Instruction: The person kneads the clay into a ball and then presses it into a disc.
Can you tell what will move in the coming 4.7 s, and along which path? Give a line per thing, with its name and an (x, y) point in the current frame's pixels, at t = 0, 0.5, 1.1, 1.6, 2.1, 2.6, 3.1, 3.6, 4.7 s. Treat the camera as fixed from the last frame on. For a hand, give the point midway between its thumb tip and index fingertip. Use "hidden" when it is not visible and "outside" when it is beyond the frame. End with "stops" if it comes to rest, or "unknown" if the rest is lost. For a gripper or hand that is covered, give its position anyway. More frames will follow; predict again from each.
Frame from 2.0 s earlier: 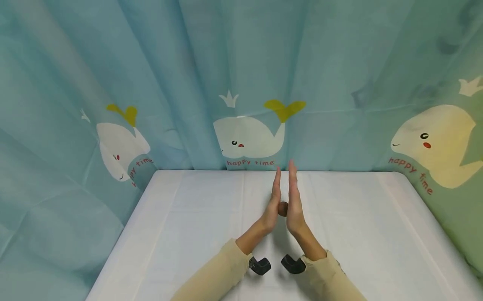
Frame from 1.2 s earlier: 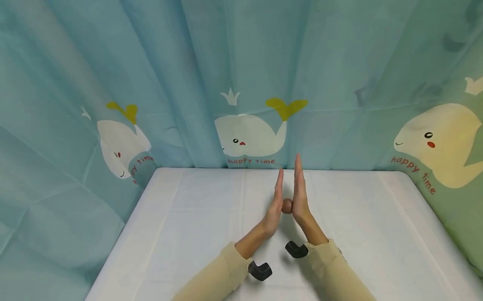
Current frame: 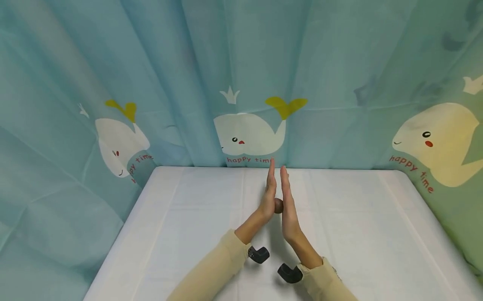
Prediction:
brown clay ball: (278, 206) (278, 206) (277, 206) (284, 207) (288, 207) (285, 211) (282, 212) (283, 211) (292, 207)
left hand: (273, 167) (272, 166) (269, 165) (272, 168) (280, 177) (277, 176) (274, 170) (275, 170) (283, 175)
right hand: (287, 178) (288, 180) (287, 179) (291, 175) (299, 168) (294, 171) (288, 182) (291, 180) (300, 166)

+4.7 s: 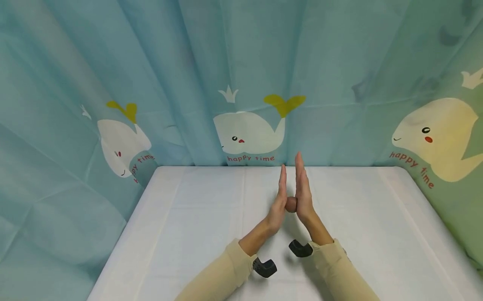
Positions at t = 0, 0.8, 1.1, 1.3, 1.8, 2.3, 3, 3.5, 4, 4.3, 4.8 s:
brown clay ball: (291, 204) (286, 206) (282, 206) (288, 203) (283, 205) (280, 207) (286, 206) stops
left hand: (282, 172) (279, 167) (276, 169) (279, 170) (277, 170) (275, 165) (279, 171) (278, 164) (278, 165) stops
right hand: (299, 163) (294, 172) (290, 171) (297, 164) (291, 167) (287, 175) (293, 168) (293, 178) (294, 173) (292, 166) (292, 173)

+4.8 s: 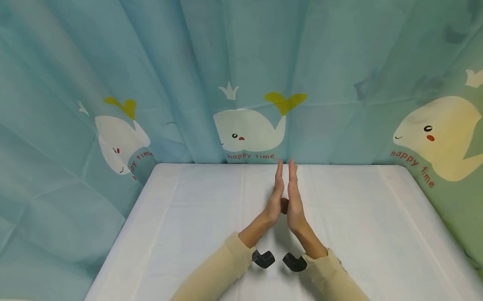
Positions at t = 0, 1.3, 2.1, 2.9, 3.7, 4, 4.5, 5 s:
right hand: (292, 171) (300, 164) (291, 176) (297, 165) (292, 171) (294, 173) (291, 177) (288, 179)

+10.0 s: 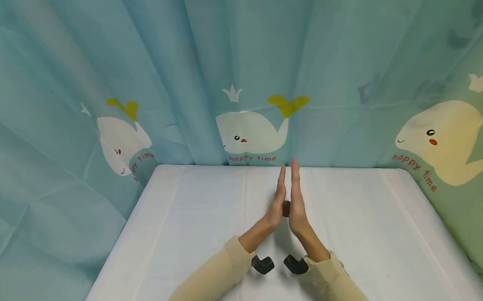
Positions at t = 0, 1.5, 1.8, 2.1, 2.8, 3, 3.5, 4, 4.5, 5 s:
brown clay ball: (286, 209) (286, 206) (284, 206) (288, 207) (285, 209) (289, 208) (281, 210) (284, 207) (288, 206) (293, 202)
right hand: (295, 172) (293, 174) (292, 175) (296, 173) (294, 181) (297, 173) (292, 183) (292, 176) (296, 173) (302, 164)

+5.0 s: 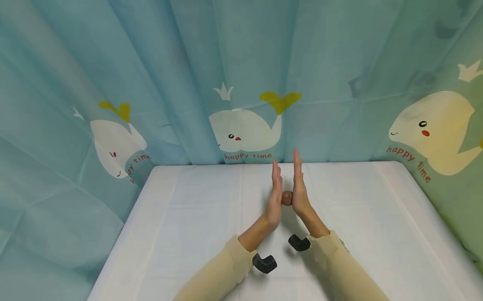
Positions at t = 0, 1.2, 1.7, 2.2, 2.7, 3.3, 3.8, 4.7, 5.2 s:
left hand: (275, 167) (273, 164) (272, 159) (270, 156) (275, 164) (276, 164) (278, 166) (275, 164) (276, 167)
right hand: (295, 161) (288, 163) (287, 171) (287, 172) (294, 161) (293, 160) (295, 162) (290, 170) (294, 161)

